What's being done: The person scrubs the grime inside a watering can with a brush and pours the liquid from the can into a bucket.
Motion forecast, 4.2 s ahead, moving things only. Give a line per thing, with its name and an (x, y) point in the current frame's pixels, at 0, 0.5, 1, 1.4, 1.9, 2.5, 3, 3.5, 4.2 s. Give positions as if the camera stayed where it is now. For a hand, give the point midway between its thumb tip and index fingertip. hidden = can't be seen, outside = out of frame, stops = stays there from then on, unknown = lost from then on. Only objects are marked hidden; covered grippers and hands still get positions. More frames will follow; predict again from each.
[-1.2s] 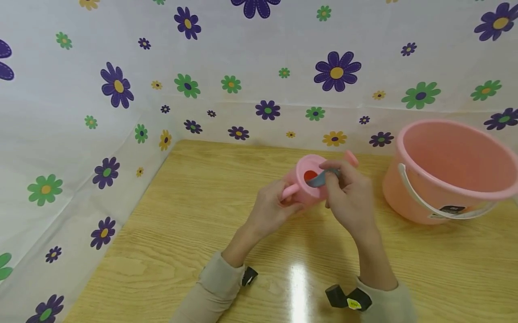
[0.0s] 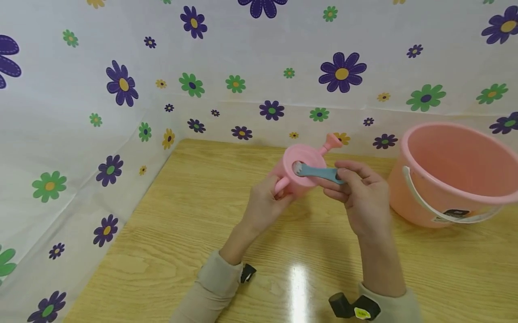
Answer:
right hand: (322, 165) (305, 170) (301, 180) (306, 176) (309, 173) (309, 172) (304, 175) (303, 176) (308, 174)

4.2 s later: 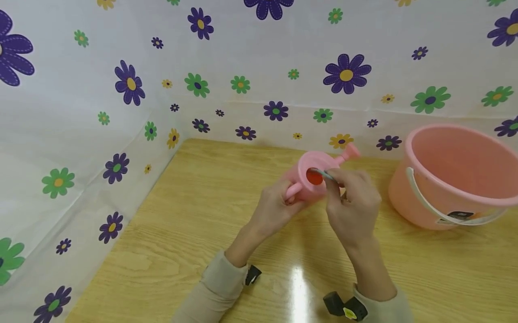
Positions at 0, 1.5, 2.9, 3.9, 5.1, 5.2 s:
small pink watering can: (308, 179) (312, 185) (309, 182) (313, 185) (317, 189) (317, 188)
small blue brush: (323, 173) (330, 177) (333, 172) (330, 174) stops
right hand: (312, 173) (317, 175) (336, 160) (329, 163) (324, 168) (324, 166)

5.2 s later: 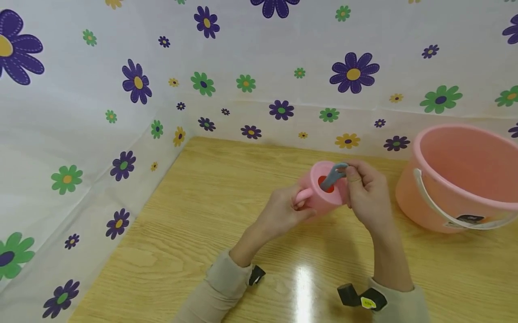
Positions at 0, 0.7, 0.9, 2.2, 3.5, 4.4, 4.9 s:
small blue brush: (333, 177) (319, 180) (320, 177) (330, 179) (325, 180) (329, 177) (328, 175)
right hand: (329, 167) (309, 182) (309, 181) (319, 172) (312, 172) (306, 169) (318, 164)

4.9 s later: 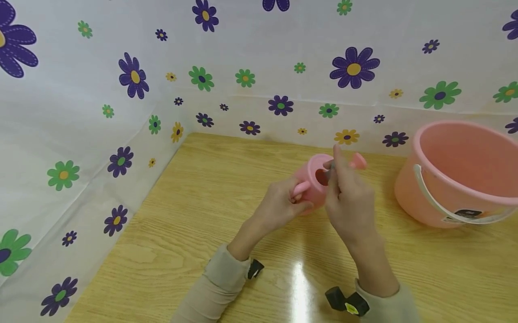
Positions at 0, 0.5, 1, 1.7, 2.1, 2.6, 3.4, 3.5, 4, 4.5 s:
small blue brush: (329, 170) (323, 168) (324, 168) (333, 169) (334, 169) (324, 158) (320, 157) (321, 160) (322, 163) (326, 159)

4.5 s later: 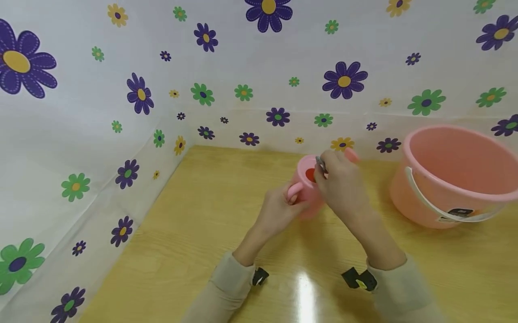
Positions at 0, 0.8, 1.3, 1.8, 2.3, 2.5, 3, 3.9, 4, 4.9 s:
small blue brush: (321, 164) (316, 167) (318, 171) (318, 164) (321, 165) (318, 171) (319, 168) (308, 173) (310, 172) (325, 182)
right hand: (306, 167) (305, 168) (306, 172) (307, 165) (308, 169) (307, 173) (311, 172) (296, 170) (296, 171) (319, 179)

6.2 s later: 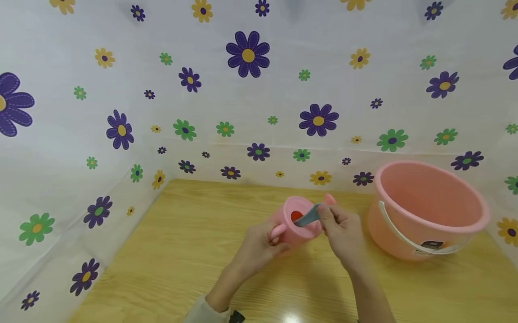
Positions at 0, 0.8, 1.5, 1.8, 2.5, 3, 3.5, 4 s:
left hand: (272, 240) (274, 238) (275, 232) (275, 229) (272, 240) (271, 241) (277, 240) (280, 237)

